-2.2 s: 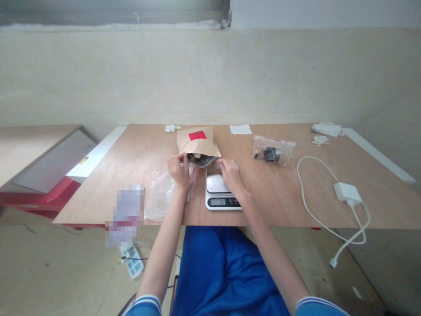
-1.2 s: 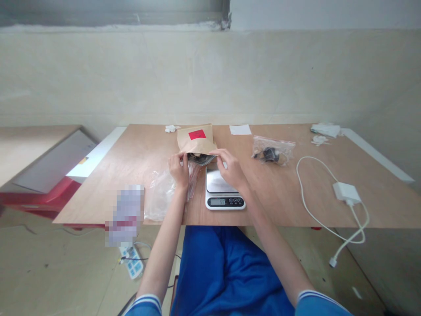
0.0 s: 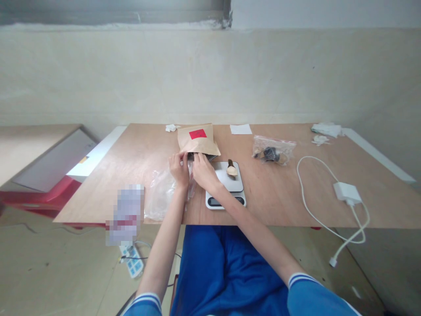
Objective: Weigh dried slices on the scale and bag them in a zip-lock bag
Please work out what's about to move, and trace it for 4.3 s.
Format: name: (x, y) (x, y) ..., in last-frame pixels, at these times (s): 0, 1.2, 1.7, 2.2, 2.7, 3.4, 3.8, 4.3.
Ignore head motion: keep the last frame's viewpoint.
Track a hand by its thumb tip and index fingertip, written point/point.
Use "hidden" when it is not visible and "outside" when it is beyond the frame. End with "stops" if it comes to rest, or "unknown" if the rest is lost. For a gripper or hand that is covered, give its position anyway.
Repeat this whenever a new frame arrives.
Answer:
round pale dried slice: hidden (206, 166) (216, 174) (217, 172) stops
tan curled dried slice: hidden hidden hidden hidden hidden hidden (199, 165) (229, 182)
right hand: (195, 162)/(191, 155) (203, 170)/(201, 163) (215, 173)/(214, 167) (200, 163)/(191, 156) unknown

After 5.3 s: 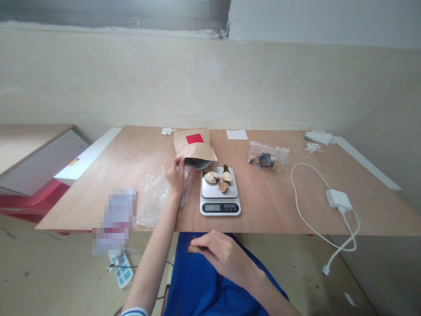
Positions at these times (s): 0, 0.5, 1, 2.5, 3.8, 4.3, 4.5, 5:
tan curled dried slice: (223, 186) (223, 186) (223, 186) (224, 185) hidden (254, 184) stops
dark brown curled dried slice: (195, 248) (209, 189) (211, 184) stops
left hand: (183, 160)/(183, 161) (182, 158)/(182, 159) (182, 161)/(183, 157) (186, 189)/(183, 186) (181, 153)/(184, 149) (182, 140)/(184, 137) (185, 144)/(186, 140) (188, 152)/(190, 147)
right hand: (201, 250)/(191, 245) (212, 190)/(206, 184) (224, 189)/(220, 177) (228, 191)/(227, 180) (240, 173)/(232, 171) (198, 156)/(192, 146) (197, 151)/(192, 146) unknown

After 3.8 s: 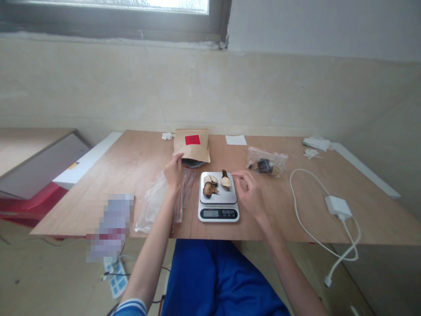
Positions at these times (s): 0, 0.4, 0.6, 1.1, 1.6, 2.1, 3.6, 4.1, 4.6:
small tan dried slice: hidden hidden hidden hidden hidden (219, 182) (229, 191) stops
left hand: (180, 158)/(183, 154) (181, 146)/(184, 142) (184, 149)/(185, 145) (187, 157)/(188, 153) (187, 157)/(189, 153) (184, 155)/(187, 152) (180, 196)/(181, 185) stops
right hand: (238, 179)/(230, 177) (197, 161)/(191, 151) (196, 156)/(191, 151) unknown

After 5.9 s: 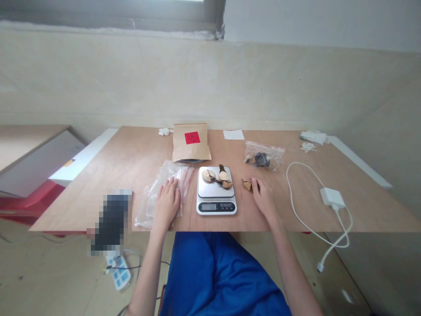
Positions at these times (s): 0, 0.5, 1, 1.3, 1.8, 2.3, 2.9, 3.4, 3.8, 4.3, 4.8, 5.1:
tan curled dried slice: (247, 184) (243, 179) (208, 182) stops
dark brown curled dried slice: (257, 184) (257, 184) (258, 183) (258, 183) (255, 185) (241, 175) stops
small clear zip-lock bag: hidden hidden hidden hidden (179, 188) (179, 188) (177, 186) (182, 190) (184, 185) (184, 184) (188, 188) (192, 189)
right hand: (253, 180)/(248, 181) (239, 181)/(241, 173) (208, 187)/(202, 185) (221, 189)/(214, 182) (255, 188)/(251, 180) (240, 177)/(236, 171) (231, 190)/(224, 187) (190, 189)/(194, 185) (205, 182)/(207, 186) (228, 185)/(228, 176) (225, 188)/(227, 183) (224, 186)/(227, 183)

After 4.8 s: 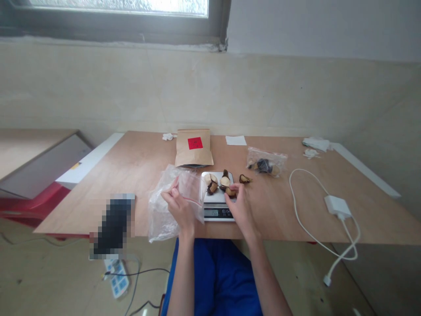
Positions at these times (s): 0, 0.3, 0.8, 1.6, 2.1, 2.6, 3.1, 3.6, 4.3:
pale dried slice with dark stem: (225, 180) (225, 180) (225, 180) (225, 180) (225, 180) (225, 180) (225, 180) (225, 181) (197, 187)
round pale dried slice: (210, 179) (210, 179) (210, 179) (210, 179) (210, 179) (209, 180) (200, 187) (195, 195) (196, 197)
tan curled dried slice: (212, 187) (212, 187) (214, 186) (220, 180) (197, 205) (198, 205) (199, 204) (198, 205) hidden
right hand: (227, 194)/(230, 189) (226, 191)/(230, 188) (219, 186)/(210, 180) (221, 185)/(218, 177) (214, 184)/(209, 177) (203, 184)/(205, 180) (205, 188)/(207, 178) (224, 185)/(220, 178) (201, 185)/(200, 184)

